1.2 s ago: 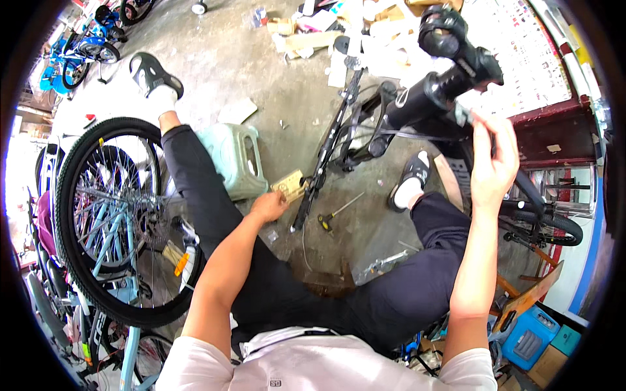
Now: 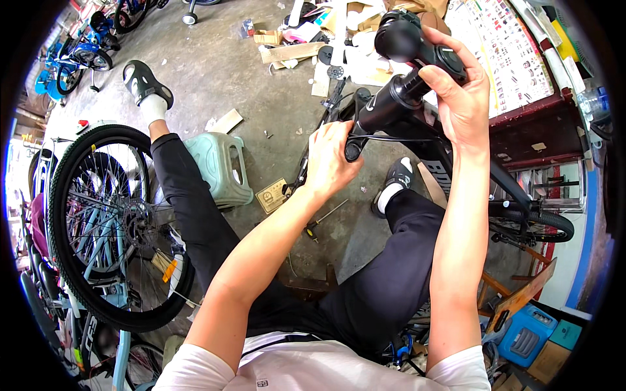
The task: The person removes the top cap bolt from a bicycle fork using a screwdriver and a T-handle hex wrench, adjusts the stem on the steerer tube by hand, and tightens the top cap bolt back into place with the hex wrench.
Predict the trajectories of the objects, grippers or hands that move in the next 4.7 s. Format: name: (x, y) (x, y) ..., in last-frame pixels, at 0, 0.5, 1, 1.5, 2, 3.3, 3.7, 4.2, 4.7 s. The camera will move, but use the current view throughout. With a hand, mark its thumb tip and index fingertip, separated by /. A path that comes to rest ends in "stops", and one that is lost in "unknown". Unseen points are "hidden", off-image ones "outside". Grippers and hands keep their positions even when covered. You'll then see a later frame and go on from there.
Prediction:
black handlebar with levers: (325, 122) (325, 122) (325, 122) (325, 122) (325, 122) (296, 139) (292, 139) (284, 151) (246, 131)
black and yellow T-handle hex wrench: (317, 224) (317, 224) (317, 224) (317, 224) (317, 224) (317, 224) (324, 227) (342, 232) (311, 206)
black suspension fork: (356, 127) (356, 125) (355, 126) (345, 138) stops
left hand: (355, 153)/(352, 124) (353, 155)/(351, 124) (353, 156)/(351, 124) (273, 193)/(261, 177) (255, 205)/(248, 200) (304, 212)/(294, 206) (303, 215)/(299, 216) (285, 204)/(277, 209) (257, 194)/(256, 202)
right hand: (422, 68)/(424, 32) (400, 70)/(407, 35) (404, 73)/(407, 35) (479, 86)/(458, 78) (441, 98)/(437, 94) (323, 249)/(322, 228) (317, 242)/(321, 228) (348, 239)/(341, 223) (332, 225)/(327, 214)

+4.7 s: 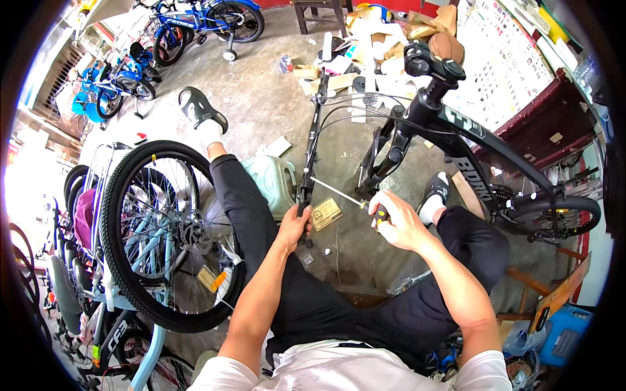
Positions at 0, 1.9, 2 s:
black handlebar with levers: (314, 137) (278, 123) (278, 124)
black and yellow T-handle hex wrench: (364, 205) (344, 233) (345, 234)
right hand: (382, 223)/(378, 212) (356, 240)/(358, 237) (356, 241)/(357, 238)

